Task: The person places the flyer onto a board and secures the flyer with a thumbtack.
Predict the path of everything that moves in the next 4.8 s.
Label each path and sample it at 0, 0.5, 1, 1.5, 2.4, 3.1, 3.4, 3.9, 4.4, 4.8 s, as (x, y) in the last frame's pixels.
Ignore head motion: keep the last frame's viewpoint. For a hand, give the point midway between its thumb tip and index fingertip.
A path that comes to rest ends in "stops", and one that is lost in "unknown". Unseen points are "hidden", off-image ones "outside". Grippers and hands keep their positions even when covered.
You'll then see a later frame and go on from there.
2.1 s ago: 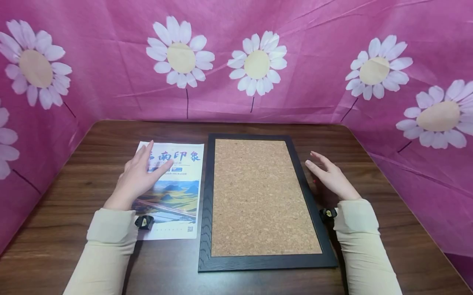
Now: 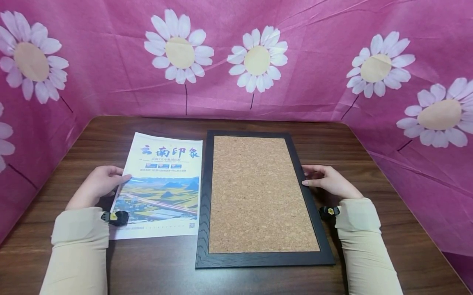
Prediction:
printed landscape travel flyer: (162, 184) (162, 183) (161, 182) (172, 178) (200, 182) (212, 184) (217, 187) (223, 187) (232, 187) (237, 186)
left hand: (128, 176) (131, 178) (131, 175) (143, 170) (172, 170) (184, 171) (187, 176) (192, 179) (199, 179) (207, 178)

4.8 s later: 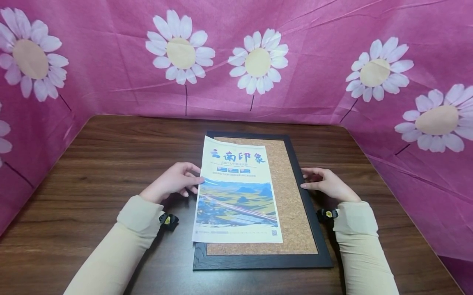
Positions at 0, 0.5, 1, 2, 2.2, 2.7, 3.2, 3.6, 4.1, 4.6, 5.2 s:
printed landscape travel flyer: (236, 188) (242, 187) (250, 187) (254, 185) stops
small thumbtack: hidden hidden hidden hidden hidden hidden hidden hidden (309, 186) (309, 180) (289, 153)
left hand: (206, 178) (212, 179) (219, 179) (221, 178) (220, 177) (212, 175) (207, 173) (206, 178) (206, 180) stops
right hand: (308, 179) (308, 179) (308, 179) (308, 179) (308, 178) (313, 173) (320, 180) (316, 183) (316, 186) (317, 180) (296, 155)

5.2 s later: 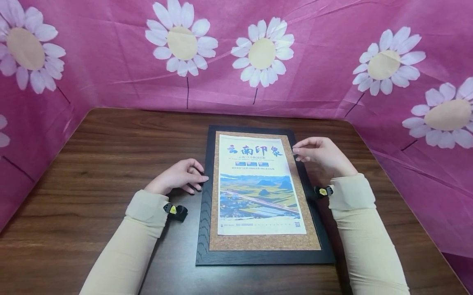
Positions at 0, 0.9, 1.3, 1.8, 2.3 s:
small thumbtack: (293, 148) (253, 141) (250, 142) stops
right hand: (300, 151) (258, 141) stops

